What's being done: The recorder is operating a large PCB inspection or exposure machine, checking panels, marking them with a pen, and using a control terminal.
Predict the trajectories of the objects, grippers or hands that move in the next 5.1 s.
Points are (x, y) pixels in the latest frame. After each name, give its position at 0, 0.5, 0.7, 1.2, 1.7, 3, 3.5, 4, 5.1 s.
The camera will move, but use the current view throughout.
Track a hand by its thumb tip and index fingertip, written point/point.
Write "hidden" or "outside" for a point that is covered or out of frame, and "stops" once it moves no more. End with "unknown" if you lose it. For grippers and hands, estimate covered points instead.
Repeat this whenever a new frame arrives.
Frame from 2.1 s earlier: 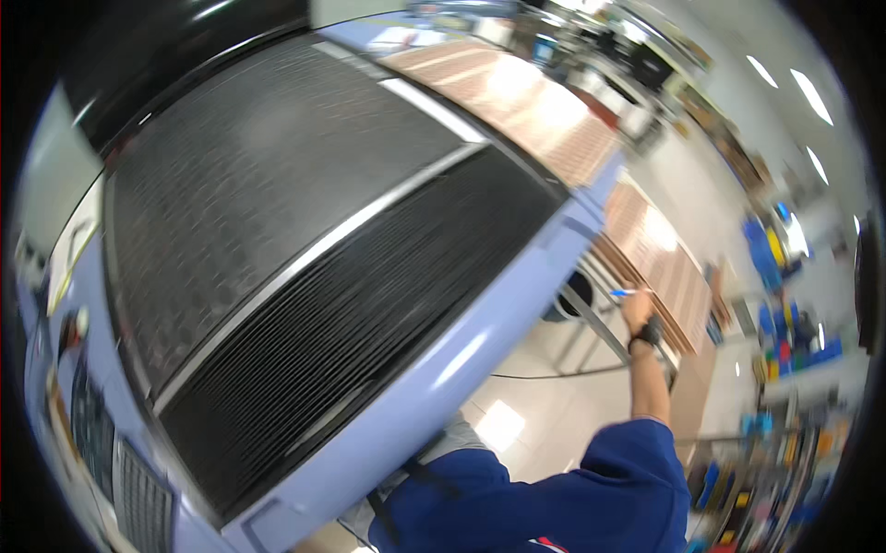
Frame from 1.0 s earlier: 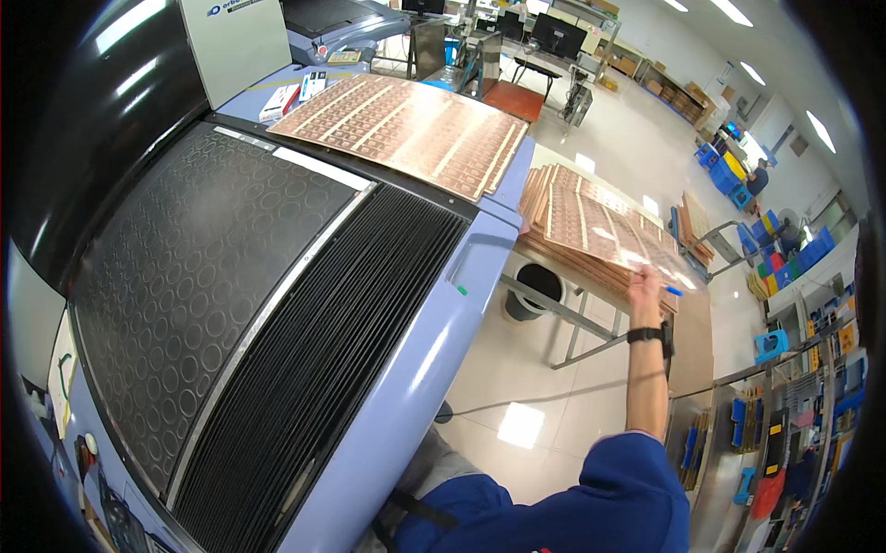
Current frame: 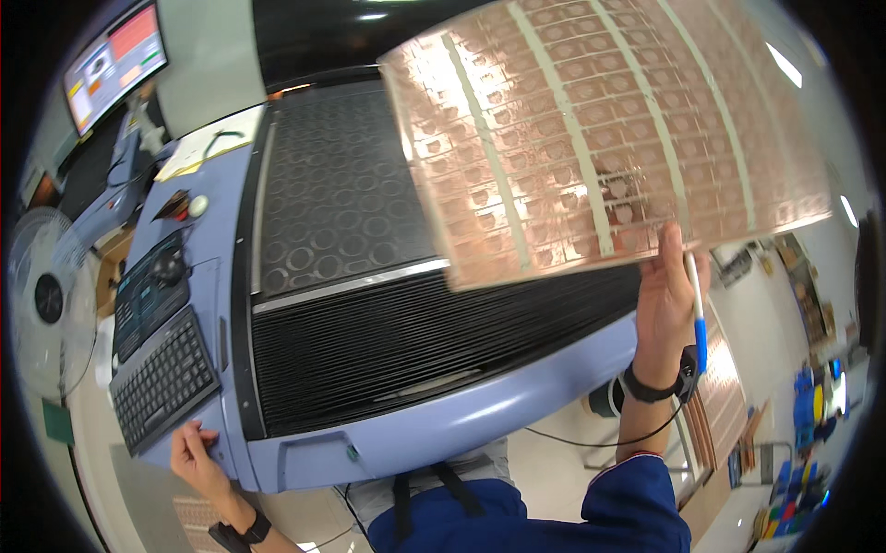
copper circuit board panel: (602, 138) (390, 201) (389, 210) (386, 206) (350, 178) stops
white pen with blue cap: (696, 312) (456, 268) (455, 297) (447, 301) (397, 307) (403, 357) (408, 359) (419, 355) (408, 362)
left hand: (182, 426)/(195, 424) (190, 425)/(200, 425) (188, 426)/(199, 426) (157, 413)/(142, 408) (353, 300)/(350, 273) (358, 352)/(359, 345) (364, 354)/(365, 348) (375, 351)/(375, 342) (368, 354)/(368, 348)
right hand: (677, 234)/(673, 219) (426, 259)/(420, 237) (420, 291)/(422, 256) (418, 292)/(414, 257) (372, 301)/(359, 273) (376, 350)/(387, 340) (379, 351)/(385, 342) (387, 348)/(383, 336) (382, 353)/(387, 344)

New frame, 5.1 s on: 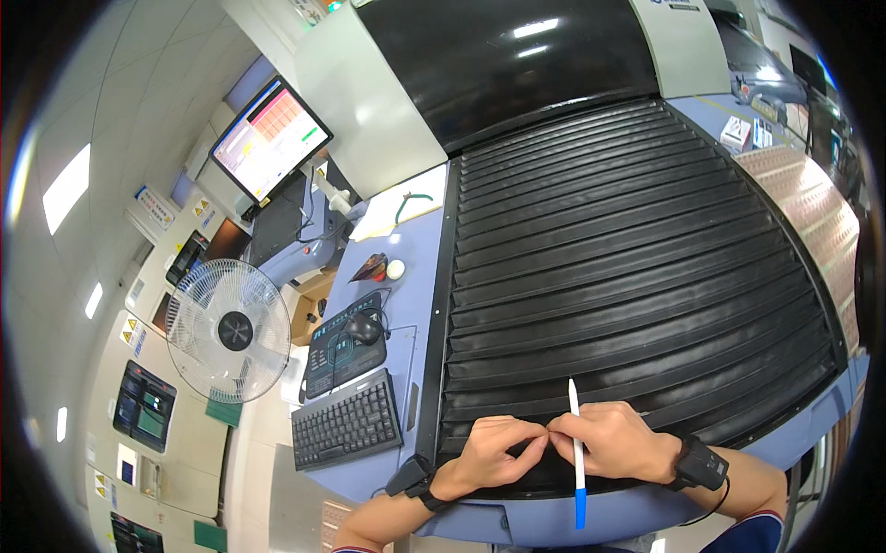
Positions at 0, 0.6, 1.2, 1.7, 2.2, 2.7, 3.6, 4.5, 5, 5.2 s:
copper circuit board panel: (534, 270) (534, 270) (534, 270) (534, 270) (534, 270) (534, 270) (534, 270) (556, 291) (583, 118) (642, 103)
white pen with blue cap: (577, 453) (560, 452) (548, 451) (551, 451) (552, 450) (550, 451) (583, 449) (648, 327) (731, 251) (770, 187)
left hand: (543, 439)/(544, 433) (530, 436)/(530, 432) (521, 427)/(515, 427) (522, 426)/(515, 425) (522, 424)/(516, 425) (519, 425)/(513, 425) (548, 436)/(547, 431) (496, 378)/(476, 353) (474, 359)/(451, 326) (500, 379)/(475, 337)
right hand: (556, 442)/(562, 433) (542, 444)/(552, 434) (539, 440)/(552, 433) (536, 439)/(551, 432) (538, 437)/(553, 430) (535, 438)/(550, 432) (561, 435)/(558, 426) (624, 330)/(631, 298) (703, 205)/(698, 200) (721, 133)/(692, 130)

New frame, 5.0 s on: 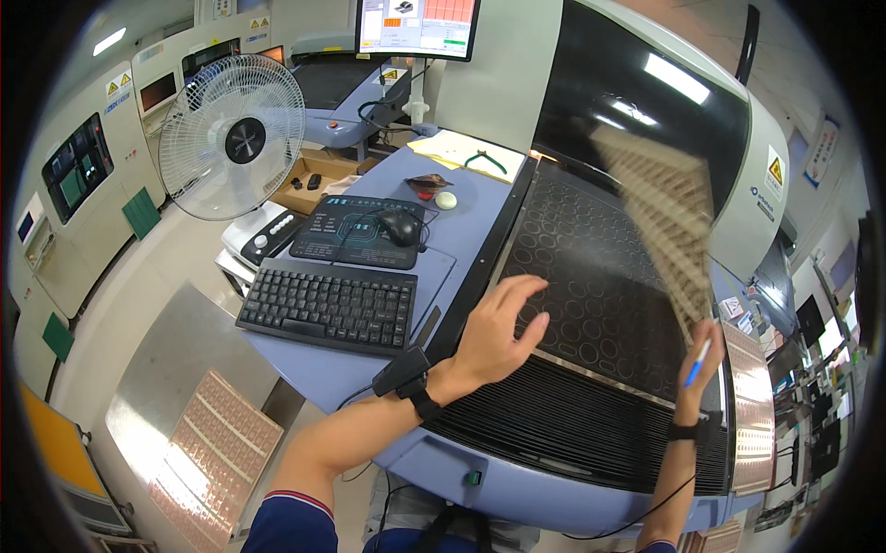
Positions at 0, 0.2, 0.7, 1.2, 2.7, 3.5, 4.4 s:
copper circuit board panel: (667, 221) (707, 245) (590, 300) (605, 320) (637, 282) hidden hidden
white pen with blue cap: (699, 359) (746, 339) (628, 372) (602, 409) (577, 421) (564, 438) (557, 444)
left hand: (541, 318)/(541, 282) (540, 345)/(549, 302) (511, 342)/(504, 309) (495, 351)/(485, 325) (556, 410)/(567, 404) (551, 431)/(558, 428) (549, 440)/(545, 439)
right hand: (702, 323)/(698, 318) (741, 295)/(726, 281) (620, 352)/(628, 339) (595, 393)/(607, 377) (570, 411)/(575, 404) (552, 438)/(566, 428) (546, 443)/(559, 433)

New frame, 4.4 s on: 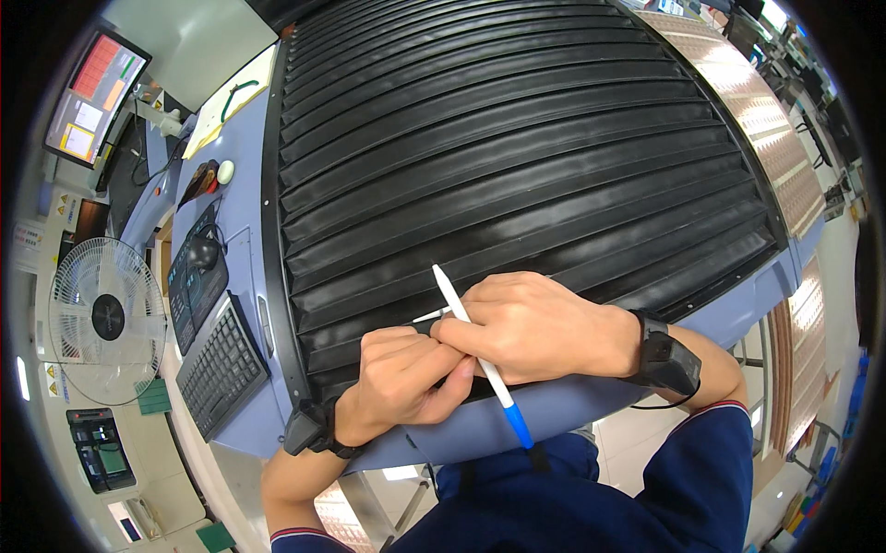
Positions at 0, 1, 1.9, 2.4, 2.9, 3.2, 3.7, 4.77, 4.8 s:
white pen with blue cap: (483, 357) (505, 343) (536, 297) (539, 289) (546, 289) (549, 291) (511, 312) (502, 335) (503, 336)
left hand: (468, 358)/(458, 362) (486, 348)/(468, 353) (464, 301)/(456, 290) (477, 295)/(459, 287) (477, 305)/(461, 299) (479, 310)/(464, 301) (459, 308)/(451, 295) (457, 339)/(456, 324) (458, 340)/(458, 325)
right hand: (465, 365)/(476, 340) (481, 344)/(458, 320) (485, 274)/(482, 264) (477, 275)/(481, 254) (488, 274)/(494, 257) (490, 272)/(495, 259) (464, 303)/(466, 288) (463, 332)/(469, 317) (463, 332)/(470, 317)

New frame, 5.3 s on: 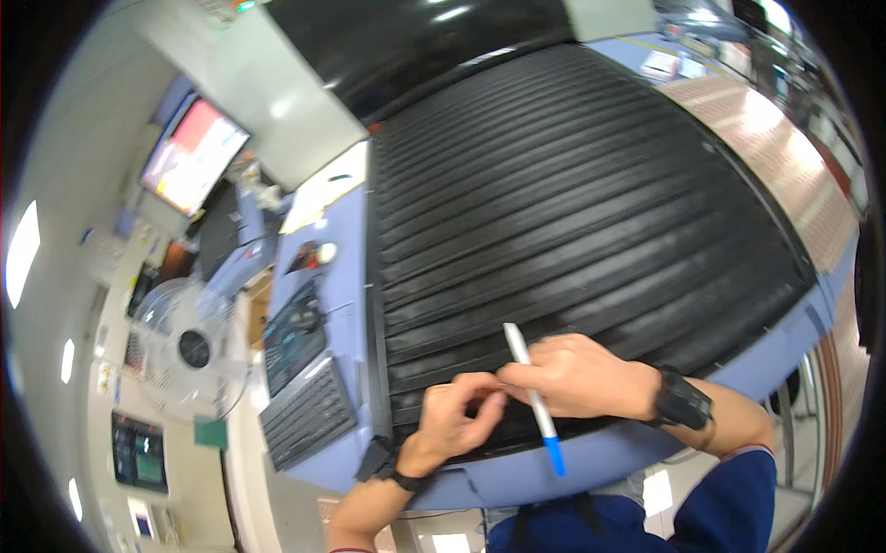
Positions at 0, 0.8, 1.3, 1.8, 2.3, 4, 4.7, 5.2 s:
copper circuit board panel: hidden hidden hidden hidden hidden (507, 179) (465, 230) (484, 245)
white pen with blue cap: (534, 398) (519, 400) (532, 393) (536, 387) (542, 388) (619, 223) (626, 216) (594, 285)
left hand: (502, 394)/(497, 381) (475, 392)/(472, 389) (482, 387)/(478, 385) (498, 393)/(486, 391) (503, 395)/(493, 387) (392, 323)/(342, 302) (484, 326)/(444, 300) (453, 344)/(424, 316)
right hand: (516, 397)/(526, 383) (497, 395)/(513, 383) (501, 395)/(509, 375) (503, 392)/(506, 367) (506, 388)/(510, 367) (601, 209)/(591, 187) (569, 238)/(550, 238) (574, 279)/(567, 255)

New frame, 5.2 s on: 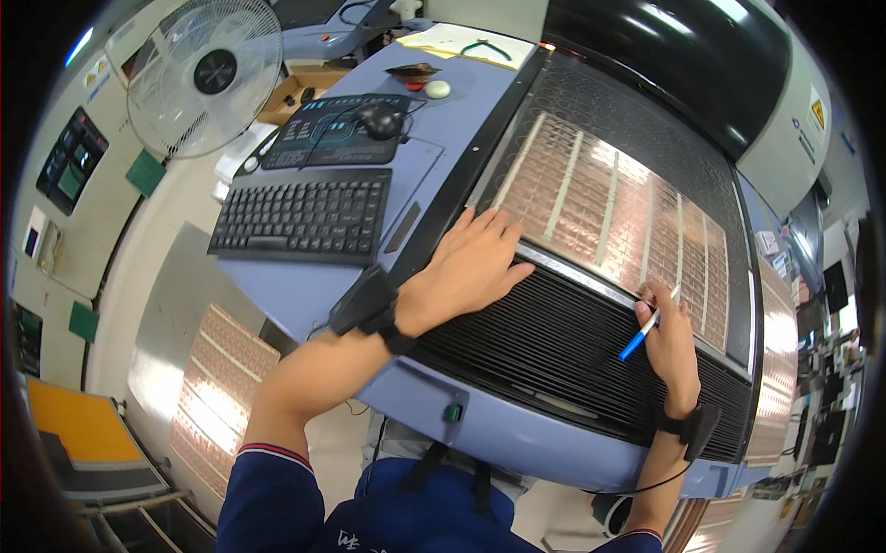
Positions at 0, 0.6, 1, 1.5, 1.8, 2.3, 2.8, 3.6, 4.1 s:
copper circuit board panel: (616, 221) (630, 226) (638, 232) (642, 231) (647, 235) (679, 147) (679, 147) hidden hidden
white pen with blue cap: (649, 325) (630, 329) (611, 340) (603, 333) (605, 333) (596, 354) (600, 367) (579, 361) (548, 349)
left hand: (530, 267)/(522, 222) (518, 272)/(510, 229) (511, 254)/(494, 225) (273, 242)/(254, 222) (309, 232)/(300, 216) (560, 319)/(572, 303) (571, 332)/(579, 319) (548, 327)/(560, 315) (521, 295)/(518, 285)
right hand: (642, 307)/(649, 287) (624, 313)/(638, 292) (609, 323)/(627, 305) (601, 321)/(621, 306) (605, 319)/(625, 305) (582, 340)/(590, 312) (578, 352)/(581, 329) (566, 353)/(570, 318) (553, 344)/(559, 332)

